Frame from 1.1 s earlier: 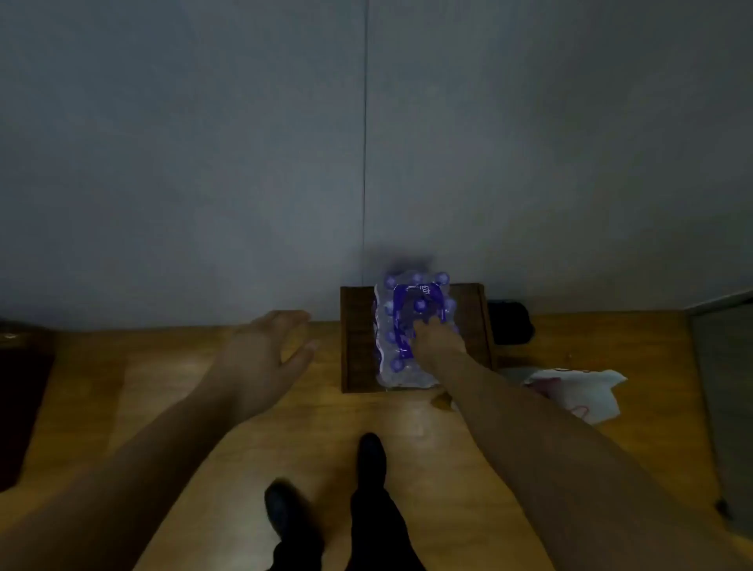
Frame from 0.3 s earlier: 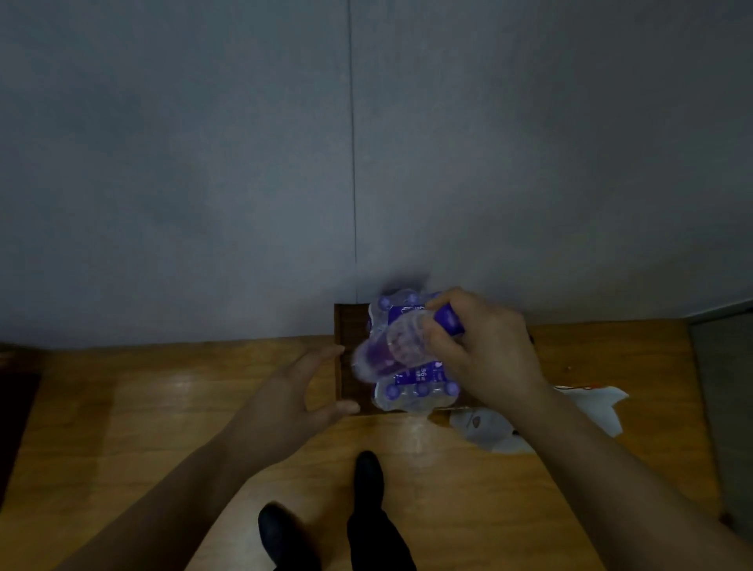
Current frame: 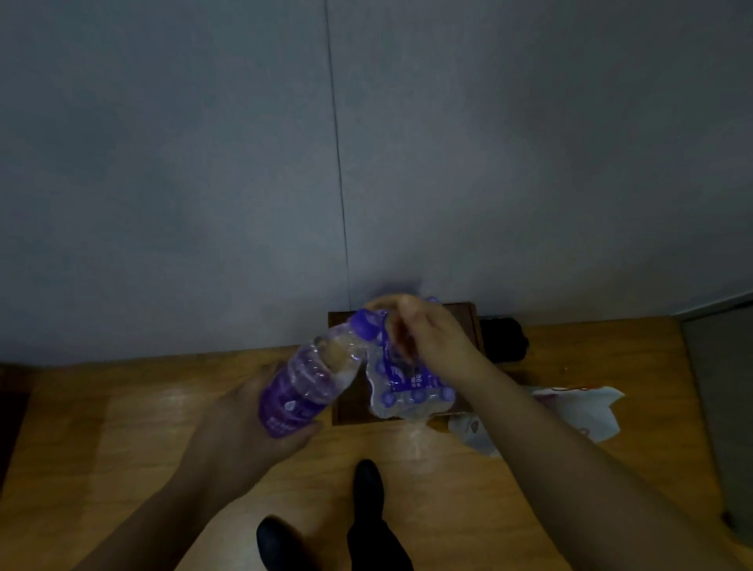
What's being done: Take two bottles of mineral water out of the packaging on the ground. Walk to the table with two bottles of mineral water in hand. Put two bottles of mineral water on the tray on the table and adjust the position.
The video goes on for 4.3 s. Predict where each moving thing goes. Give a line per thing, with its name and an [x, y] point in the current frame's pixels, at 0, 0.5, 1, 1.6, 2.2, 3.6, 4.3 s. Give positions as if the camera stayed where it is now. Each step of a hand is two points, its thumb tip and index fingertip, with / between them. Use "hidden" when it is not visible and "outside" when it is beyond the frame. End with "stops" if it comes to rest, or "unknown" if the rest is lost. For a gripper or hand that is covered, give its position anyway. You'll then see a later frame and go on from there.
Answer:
purple-label water bottle: [314, 378] [260, 391] [256, 389] outside hidden hidden hidden
purple-label water bottle: hidden hidden [416, 314] outside hidden hidden hidden
left hand: [322, 437]/[307, 370] [274, 453]/[251, 389] [279, 457]/[248, 395] outside unknown
right hand: [390, 302]/[372, 316] [402, 335]/[404, 323] [433, 266]/[442, 272] outside unknown

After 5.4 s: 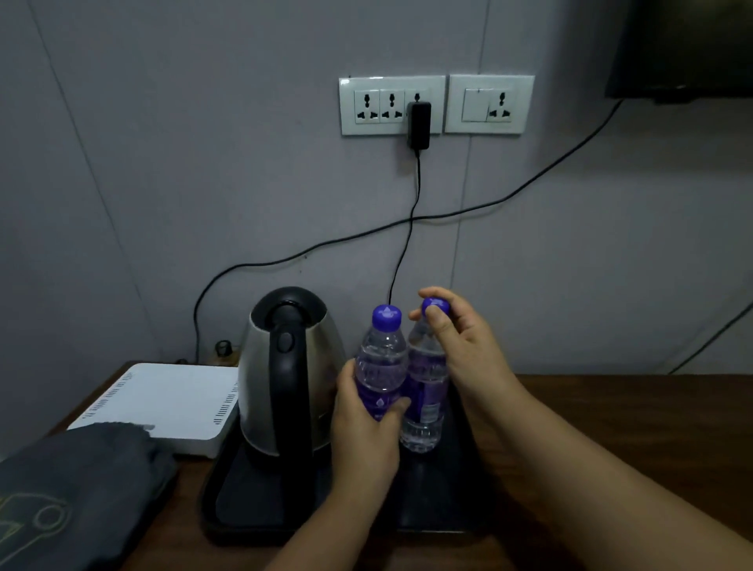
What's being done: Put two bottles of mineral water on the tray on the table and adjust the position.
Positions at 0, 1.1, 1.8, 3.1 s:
purple-label water bottle: [381, 374] [380, 392] [376, 387] [376, 383]
left hand: [405, 401]/[371, 354] [393, 337]/[384, 302] [403, 324]/[386, 299] [387, 327]/[400, 298]
right hand: [429, 308]/[418, 295] [412, 429]/[425, 381] [407, 427]/[428, 376] [415, 424]/[423, 376]

